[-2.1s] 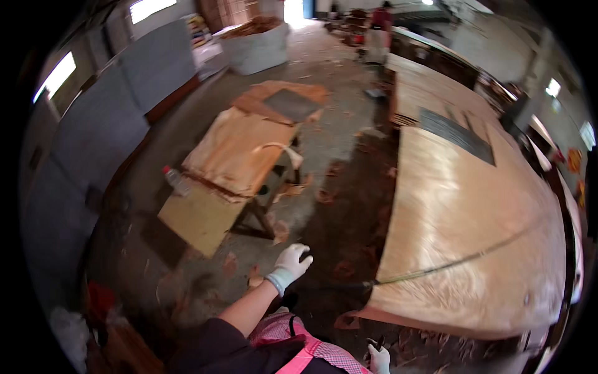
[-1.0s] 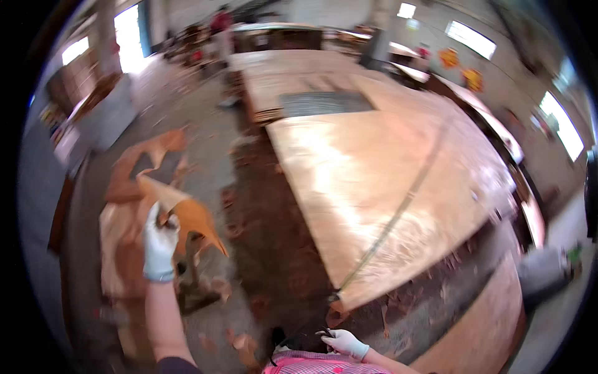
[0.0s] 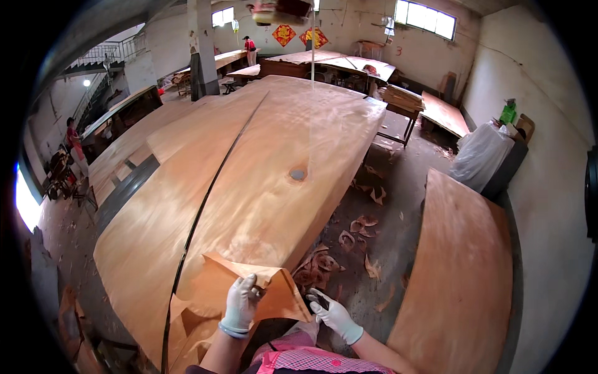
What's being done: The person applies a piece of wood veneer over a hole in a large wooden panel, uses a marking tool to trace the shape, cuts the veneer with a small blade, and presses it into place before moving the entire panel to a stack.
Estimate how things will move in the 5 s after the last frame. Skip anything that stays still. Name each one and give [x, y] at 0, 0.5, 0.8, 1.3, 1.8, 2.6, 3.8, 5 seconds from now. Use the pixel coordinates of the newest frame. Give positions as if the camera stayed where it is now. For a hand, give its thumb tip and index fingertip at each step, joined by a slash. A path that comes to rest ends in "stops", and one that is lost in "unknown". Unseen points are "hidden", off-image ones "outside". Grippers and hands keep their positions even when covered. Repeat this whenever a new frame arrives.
ragged veneer scrap: [229, 295] [273, 209] [274, 179] [272, 177] [277, 196] [274, 199] [271, 206] [266, 201]
small dark blade: [314, 300] [331, 213] [318, 174] [305, 157] [308, 167] [308, 180] [295, 174] [299, 179]
left hand: [249, 275]/[252, 279] [289, 184]/[291, 187] [288, 176]/[279, 177] [284, 193]/[281, 192] [292, 198]/[286, 202] [292, 195]/[276, 203] [294, 195]/[284, 189] [272, 193]/[271, 200]
right hand: [312, 304]/[311, 292] [324, 218]/[324, 221] [313, 179]/[315, 181] [298, 160]/[304, 162] [309, 169]/[307, 170] [313, 172]/[305, 181] [308, 169]/[291, 172] [297, 182]/[290, 184]

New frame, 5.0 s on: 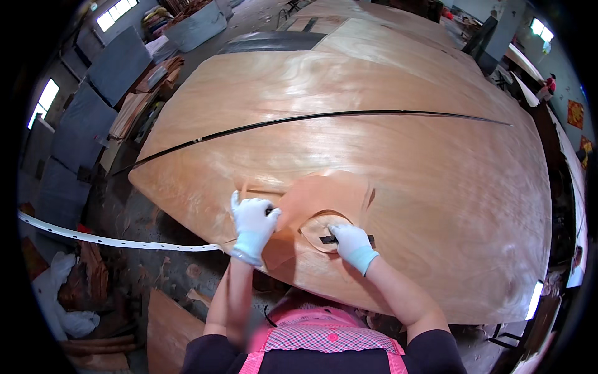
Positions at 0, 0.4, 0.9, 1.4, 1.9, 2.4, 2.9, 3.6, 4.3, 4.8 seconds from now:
ragged veneer scrap: [299, 201] [225, 190] [218, 190] stops
oval veneer patch: [325, 231] [325, 231] [317, 246] [317, 246] [317, 246] [317, 246] [328, 226] [329, 228] [333, 232] [333, 232]
small dark blade: [346, 240] [343, 238] [314, 218] [231, 246] [261, 307] [333, 248] [335, 236] [336, 240] [360, 253] [365, 244]
long white perforated tape strip: [117, 243] [117, 243] [117, 243] [172, 95] [125, 121] [142, 248] stops
short white tape piece: hidden hidden hidden hidden hidden [281, 270] [295, 231] [300, 234] [342, 221] [331, 238]
left hand: [278, 210]/[269, 212] [185, 198]/[181, 201] [172, 228]/[161, 219] [186, 242]/[182, 234] [235, 243]/[240, 234] [279, 277]/[284, 279] [294, 238]/[299, 241] [290, 249]/[288, 255] [338, 226]/[337, 233] [321, 224]/[314, 230]
right hand: [338, 239]/[332, 229] [341, 238]/[334, 229] [306, 226]/[304, 209] [212, 242]/[216, 240] [249, 306]/[245, 291] [324, 256]/[327, 241] [321, 241]/[317, 231] [318, 247]/[304, 236] [350, 251]/[346, 229] [352, 240]/[343, 221]

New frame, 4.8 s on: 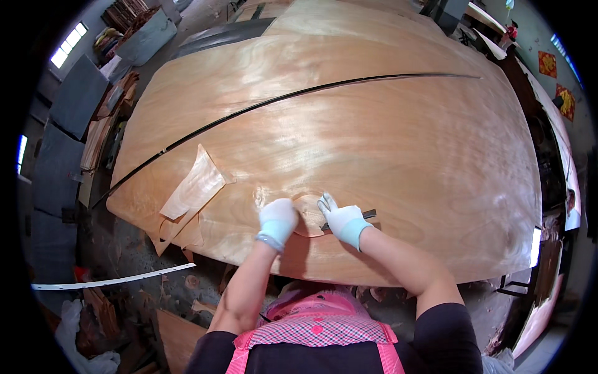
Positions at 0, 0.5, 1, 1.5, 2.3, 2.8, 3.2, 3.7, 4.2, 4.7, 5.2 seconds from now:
ragged veneer scrap: [192, 194] [192, 194] [192, 194] [192, 194] [192, 206] [111, 226] [90, 280] [76, 266] [70, 190] [83, 139] [84, 136]
small dark blade: [349, 221] [338, 252] [336, 256] [369, 243] [280, 270] [130, 244] [133, 226] [102, 204] [110, 189] [115, 152] [132, 106]
long black rod: [245, 110] [245, 110] [245, 110] [245, 110] [245, 110] [245, 110] [245, 110] [115, 181] [111, 174] [120, 129] [135, 86]
short white tape piece: [311, 222] [303, 243] [307, 229] [339, 228] [330, 231] [330, 231] hidden hidden hidden hidden hidden
small torn veneer offcut: hidden hidden hidden hidden hidden hidden [133, 241] [109, 238] [109, 238] hidden hidden
left hand: [300, 209]/[294, 216] [304, 249]/[306, 256] [301, 233]/[303, 235] [337, 235]/[328, 244] [186, 204]/[185, 201] [97, 250]/[100, 245] [79, 286]/[80, 284] [73, 268]/[75, 268] [67, 193]/[66, 189] [82, 149]/[80, 144] [113, 132]/[120, 122]
right hand: [334, 219]/[322, 202] [325, 254]/[308, 238] [331, 260]/[313, 247] [355, 245]/[341, 226] [279, 270]/[264, 254] [128, 243]/[123, 228] [130, 234]/[133, 234] [101, 210]/[103, 201] [107, 190]/[111, 186] [112, 152]/[117, 148] [128, 110]/[134, 105]

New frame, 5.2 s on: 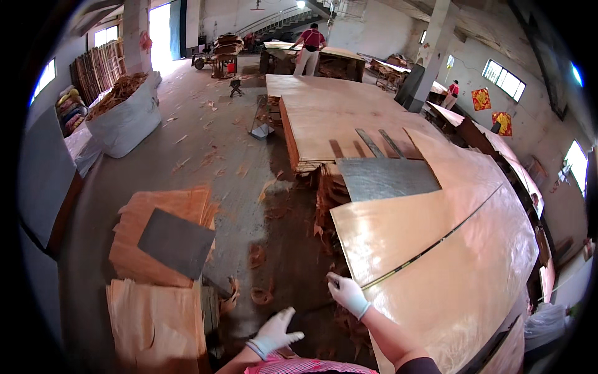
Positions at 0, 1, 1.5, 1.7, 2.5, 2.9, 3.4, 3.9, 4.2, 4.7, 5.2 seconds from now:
small dark blade: [334, 280] [413, 345] outside outside outside hidden hidden hidden hidden hidden hidden
long black rod: [425, 252] [365, 312] [356, 328] [368, 332] outside hidden hidden hidden hidden hidden hidden
large veneer sheet with knot hole: [435, 271] [449, 282] [465, 298] [469, 301] [484, 348] outside outside hidden hidden hidden outside
left hand: [299, 332]/[288, 310] [347, 324]/[340, 329] [355, 327]/[350, 333] [363, 337]/[358, 344] outside outside outside outside outside outside outside
right hand: [328, 286]/[330, 275] [435, 333]/[430, 334] outside [385, 363]/[375, 362] outside unknown

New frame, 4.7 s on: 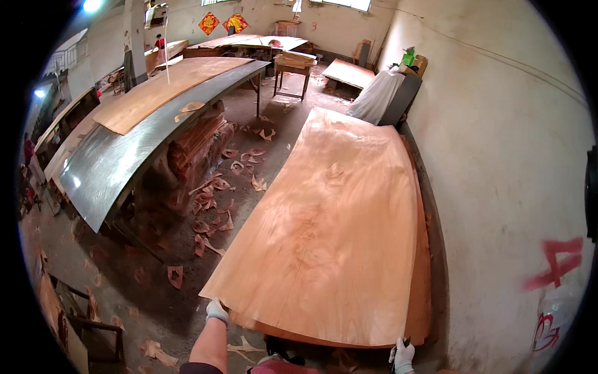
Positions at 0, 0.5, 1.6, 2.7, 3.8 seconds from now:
small dark blade: [400, 349] [397, 342] [388, 354] hidden hidden
long black rod: hidden hidden [384, 366] [380, 361] [392, 250]
large veneer sheet with knot hole: [332, 224] [330, 236] [316, 275] [329, 256] [334, 225]
left hand: [218, 298]/[220, 298] [236, 312]/[242, 311] [252, 330]/[251, 330] [303, 337]/[301, 325] [275, 360]/[271, 357]
right hand: [399, 337]/[397, 342] [396, 332]/[395, 337] [390, 345]/[387, 348] [376, 360]/[376, 362] [389, 339]/[385, 345]

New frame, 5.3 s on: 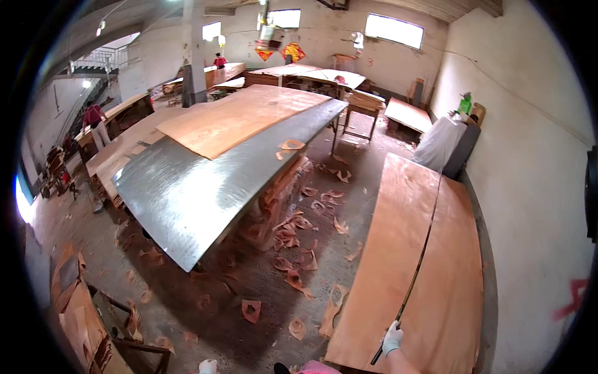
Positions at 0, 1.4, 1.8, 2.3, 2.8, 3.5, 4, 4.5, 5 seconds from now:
small dark blade: hidden [238, 183] [216, 161] [211, 148] [218, 134] [265, 225] [230, 297] [223, 287] [168, 315]
long black rod: [420, 262] [216, 156] [196, 150] [185, 154] [183, 149] [209, 155] [198, 179] [182, 210] [182, 210]
large veneer sheet with knot hole: [238, 117] [238, 117] [238, 117] [232, 124] [233, 120] [240, 151] [220, 180] [191, 175] [191, 175]
left hand: [220, 360]/[218, 358] [200, 239]/[199, 247] [206, 223]/[207, 231] [207, 224]/[209, 231] [205, 224]/[207, 231] [189, 232]/[194, 240] [168, 292]/[173, 303] [146, 298]/[147, 299] [93, 336]/[81, 336]
right hand: [396, 321]/[388, 331] [235, 181]/[234, 185] [216, 160]/[218, 153] [208, 147]/[210, 141] [213, 138]/[213, 138] [260, 230]/[259, 232] [228, 301]/[226, 304] [222, 291]/[226, 296] [167, 322]/[168, 324]

